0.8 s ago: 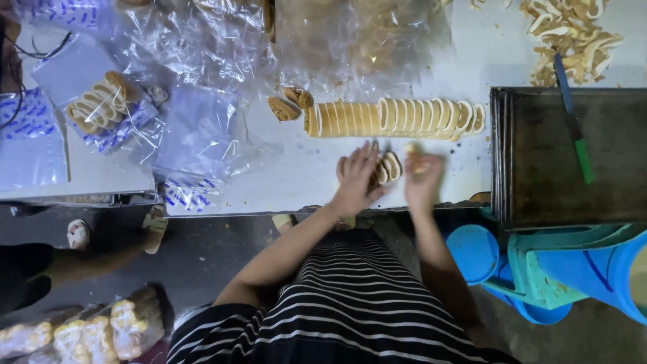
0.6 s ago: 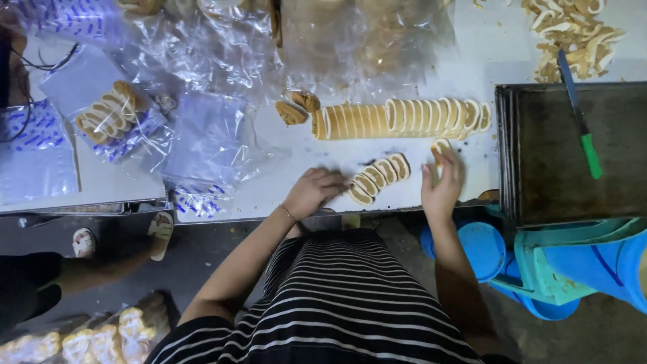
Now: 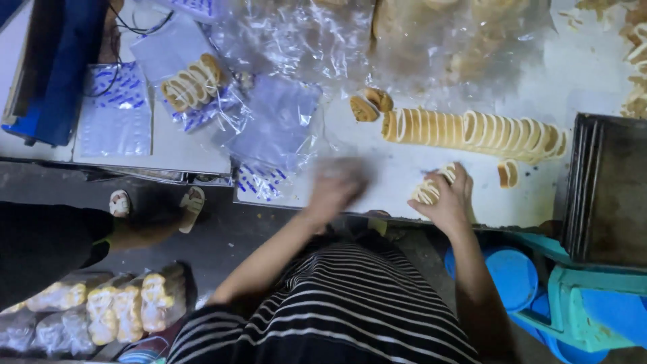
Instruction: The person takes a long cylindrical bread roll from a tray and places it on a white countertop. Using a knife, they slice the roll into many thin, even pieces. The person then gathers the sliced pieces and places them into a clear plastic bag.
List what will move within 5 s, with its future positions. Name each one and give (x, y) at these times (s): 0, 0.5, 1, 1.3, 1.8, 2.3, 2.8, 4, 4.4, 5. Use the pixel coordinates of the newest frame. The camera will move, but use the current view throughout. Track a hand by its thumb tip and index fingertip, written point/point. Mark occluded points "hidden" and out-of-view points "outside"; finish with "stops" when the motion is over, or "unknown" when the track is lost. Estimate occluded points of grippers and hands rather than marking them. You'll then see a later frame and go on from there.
bunch of cream-edged bread slices: (434, 186) (336, 183) (332, 167) (331, 162) (330, 132) (339, 159) hidden (357, 107) outside outside
clear plastic bag: hidden (331, 136) (327, 133) (330, 132) (324, 141) (336, 145) (327, 147) (357, 102) outside outside
brown bread end piece: (364, 109) (364, 109) (364, 109) (364, 109) (364, 109) (364, 109) (340, 118) (367, 92) outside outside
left hand: (363, 185)/(362, 182) (327, 178)/(338, 156) (315, 170)/(309, 155) (312, 170)/(305, 171) (316, 185)/(311, 188) (298, 148)/(304, 140) (312, 158)/(315, 129) (348, 82)/(351, 77) outside (328, 5)/(318, 7)
right hand: (410, 205)/(428, 178) (337, 207)/(330, 173) (321, 191)/(324, 147) (322, 188)/(325, 154) (309, 148)/(315, 142) (364, 127)/(358, 120) (348, 125)/(353, 103) (344, 128)/(355, 101) outside outside

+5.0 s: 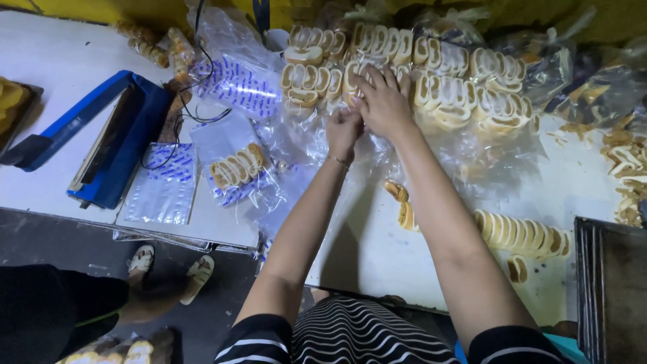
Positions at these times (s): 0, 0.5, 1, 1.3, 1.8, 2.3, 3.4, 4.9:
clear plastic bag: hidden hidden (368, 233) (379, 244) (401, 271) (367, 229) stops
bunch of cream-edged bread slices: (442, 219) (442, 219) (442, 219) (442, 219) (442, 219) (439, 209) (475, 278) (474, 275)
left hand: (361, 117)/(354, 118) (308, 232)/(301, 233) (356, 248)/(364, 254) (359, 235)/(363, 233) (393, 265)/(389, 261) (402, 261)/(405, 251) (478, 302)/(478, 267) (450, 294)/(459, 290)
right hand: (353, 97)/(352, 75) (325, 165)/(320, 145) (355, 199)/(352, 200) (399, 253)/(415, 259) (432, 287)/(448, 285) (459, 242)/(435, 203) (475, 291)/(493, 278) (450, 300)/(472, 266)

